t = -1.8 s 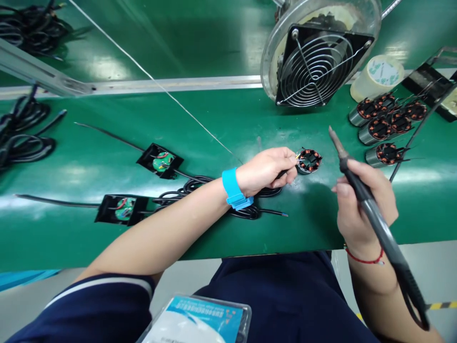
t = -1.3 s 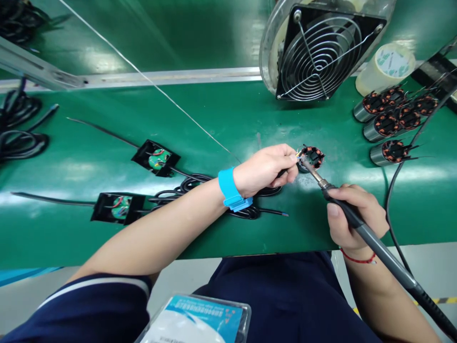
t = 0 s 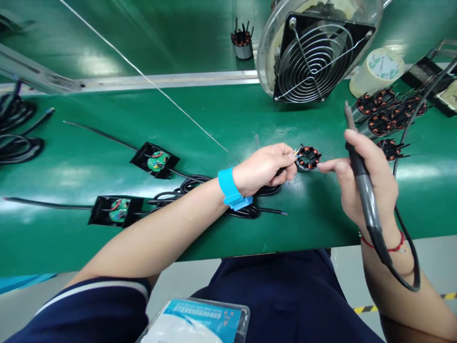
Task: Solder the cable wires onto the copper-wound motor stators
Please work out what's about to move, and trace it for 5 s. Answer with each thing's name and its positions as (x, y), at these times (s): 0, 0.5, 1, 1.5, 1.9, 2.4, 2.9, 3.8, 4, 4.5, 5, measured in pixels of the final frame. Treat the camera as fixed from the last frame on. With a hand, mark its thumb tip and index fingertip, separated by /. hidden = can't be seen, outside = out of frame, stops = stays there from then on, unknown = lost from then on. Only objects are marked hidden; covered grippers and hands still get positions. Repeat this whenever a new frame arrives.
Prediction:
soldering iron: (361, 176) (326, 162) (327, 158) (327, 159) (336, 161) (342, 154) (331, 157) (334, 150) (338, 146) (331, 145) (329, 150)
copper-wound motor stator: (307, 159) (305, 159) (303, 163) (301, 162) (304, 165) (310, 169) (310, 176) (304, 164) stops
left hand: (296, 157)/(294, 162) (298, 155)/(294, 160) (295, 153)/(293, 156) (296, 153)/(292, 156) (296, 154)/(292, 157) (295, 158)/(293, 159) (298, 158)/(292, 160) (294, 151)/(291, 154) (296, 151)/(293, 154) (295, 150)/(290, 152) (294, 150)/(288, 152)
right hand: (331, 168)/(342, 135) (310, 164)/(305, 143) (303, 164)/(303, 133) (303, 165)/(309, 137) (308, 158)/(319, 130) (310, 154)/(320, 128) (303, 158)/(305, 131) (307, 154)/(310, 127) (305, 155)/(311, 122) (302, 155)/(301, 119) (301, 155)/(307, 119)

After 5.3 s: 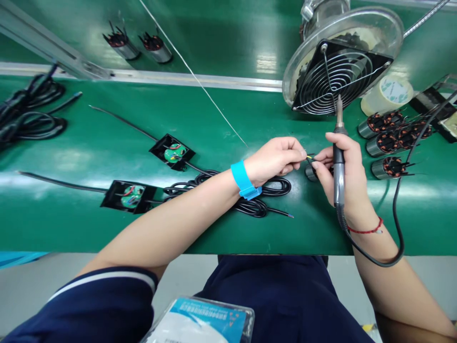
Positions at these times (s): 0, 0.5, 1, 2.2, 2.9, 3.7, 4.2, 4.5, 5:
soldering iron: (339, 162) (341, 165) (333, 164) (337, 162) (338, 164) (339, 165) (352, 173) (345, 170) (398, 181)
copper-wound motor stator: (313, 171) (313, 171) (310, 169) (311, 172) (313, 171) (310, 165) (272, 115) stops
black cable with circuit housing: (206, 174) (204, 174) (204, 174) (205, 174) (207, 173) (204, 173) (219, 167) stops
left hand: (304, 156)/(301, 157) (305, 157)/(301, 158) (304, 156)/(300, 158) (304, 155)/(301, 157) (303, 158)/(300, 160) (297, 144)/(295, 146) (290, 122)/(292, 120) (311, 161)/(303, 160) (296, 170)/(297, 174)
right hand: (312, 164)/(323, 134) (313, 163)/(325, 136) (312, 164)/(318, 140) (308, 164)/(320, 137) (312, 165)/(320, 139) (318, 160)/(328, 136) (330, 164)/(339, 141) (313, 168)/(334, 140) (374, 176)/(387, 160)

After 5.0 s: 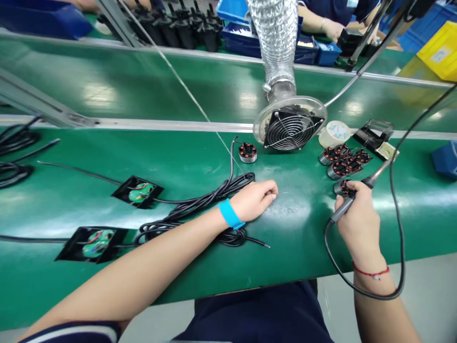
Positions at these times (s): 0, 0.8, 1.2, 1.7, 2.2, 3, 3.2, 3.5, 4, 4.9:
soldering iron: (353, 198) (304, 201) (308, 200) (305, 204) (298, 210) (316, 203) (324, 204) (318, 210) (323, 215) (321, 222)
copper-wound motor stator: (343, 188) (291, 199) (290, 198) (289, 200) (281, 205) (293, 202) stops
black cable with circuit housing: (156, 231) (156, 231) (156, 231) (156, 231) (156, 231) (167, 233) (167, 232) (182, 235) (180, 238) (190, 232)
left hand: (272, 196)/(273, 200) (288, 193)/(283, 195) (276, 204)/(274, 209) (287, 185)/(279, 194) (288, 183)/(274, 197) (254, 240)/(256, 239) (262, 218)/(259, 220) (284, 209)/(286, 212) (285, 223)/(282, 228) (291, 214)/(289, 220)
right hand: (336, 195)/(343, 182) (284, 208)/(296, 185) (285, 208)/(300, 184) (283, 210)/(296, 185) (278, 217)/(287, 190) (298, 208)/(307, 178) (304, 206)/(312, 183) (297, 208)/(305, 183) (293, 215)/(303, 192) (292, 216)/(308, 200)

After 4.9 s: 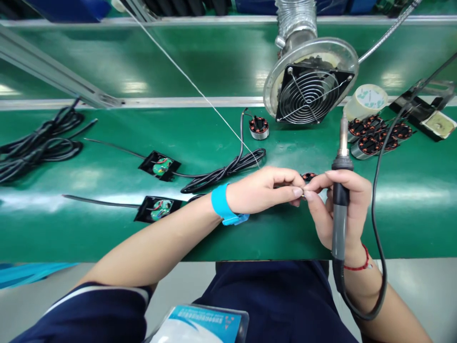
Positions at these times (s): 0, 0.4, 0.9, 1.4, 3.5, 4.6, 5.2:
soldering iron: (341, 202) (359, 194) (349, 199) (343, 200) (355, 204) (321, 167) (323, 171)
copper-wound motor stator: (308, 179) (308, 179) (308, 179) (308, 179) (308, 179) (298, 177) (293, 178)
left hand: (305, 192)/(302, 199) (294, 180)/(293, 185) (288, 183)/(286, 188) (287, 173)/(286, 178) (285, 173)/(286, 178) (287, 168)/(291, 169) (291, 164)/(289, 170)
right hand: (306, 195)/(325, 175) (332, 180)/(342, 155) (324, 192)/(335, 163) (316, 192)/(323, 161) (331, 195)/(333, 179) (305, 166)/(304, 138) (299, 167)/(305, 140)

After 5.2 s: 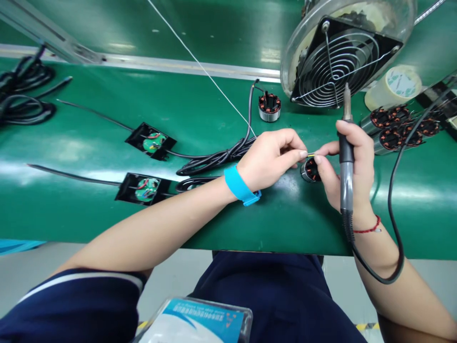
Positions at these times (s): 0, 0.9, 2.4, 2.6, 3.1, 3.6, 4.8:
soldering iron: (346, 164) (350, 161) (331, 162) (331, 162) (354, 183) (348, 185) (355, 226)
black cable with circuit housing: (191, 184) (195, 184) (179, 181) (178, 182) (182, 183) (188, 182) (186, 183)
left hand: (306, 153)/(303, 159) (305, 154)/(303, 159) (298, 156)/(292, 158) (294, 155)/(291, 158) (295, 157)/(294, 162) (299, 161)/(298, 168) (297, 155)/(296, 163)
right hand: (315, 158)/(332, 125) (314, 157)/(335, 125) (306, 158)/(315, 126) (305, 157)/(317, 127) (325, 167)/(337, 133) (320, 179)/(342, 147) (323, 210)/(332, 196)

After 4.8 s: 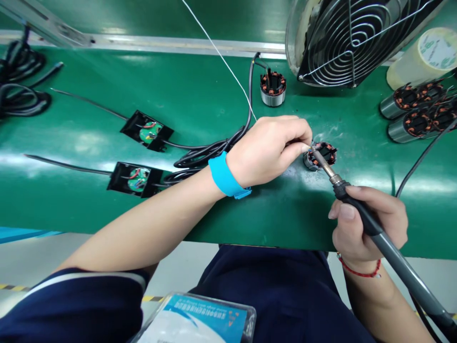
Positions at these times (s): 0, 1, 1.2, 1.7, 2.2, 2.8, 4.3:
soldering iron: (373, 227) (399, 192) (381, 146) (345, 145) (350, 158) (346, 157) (352, 173)
black cable with circuit housing: (182, 175) (182, 176) (182, 175) (180, 174) (183, 178) (177, 177) (165, 175)
right hand: (334, 207)/(345, 191) (356, 170)/(374, 132) (332, 154)/(357, 107) (318, 148)/(335, 112) (316, 155)/(337, 121) (314, 153)/(331, 120) (319, 165)/(327, 131)

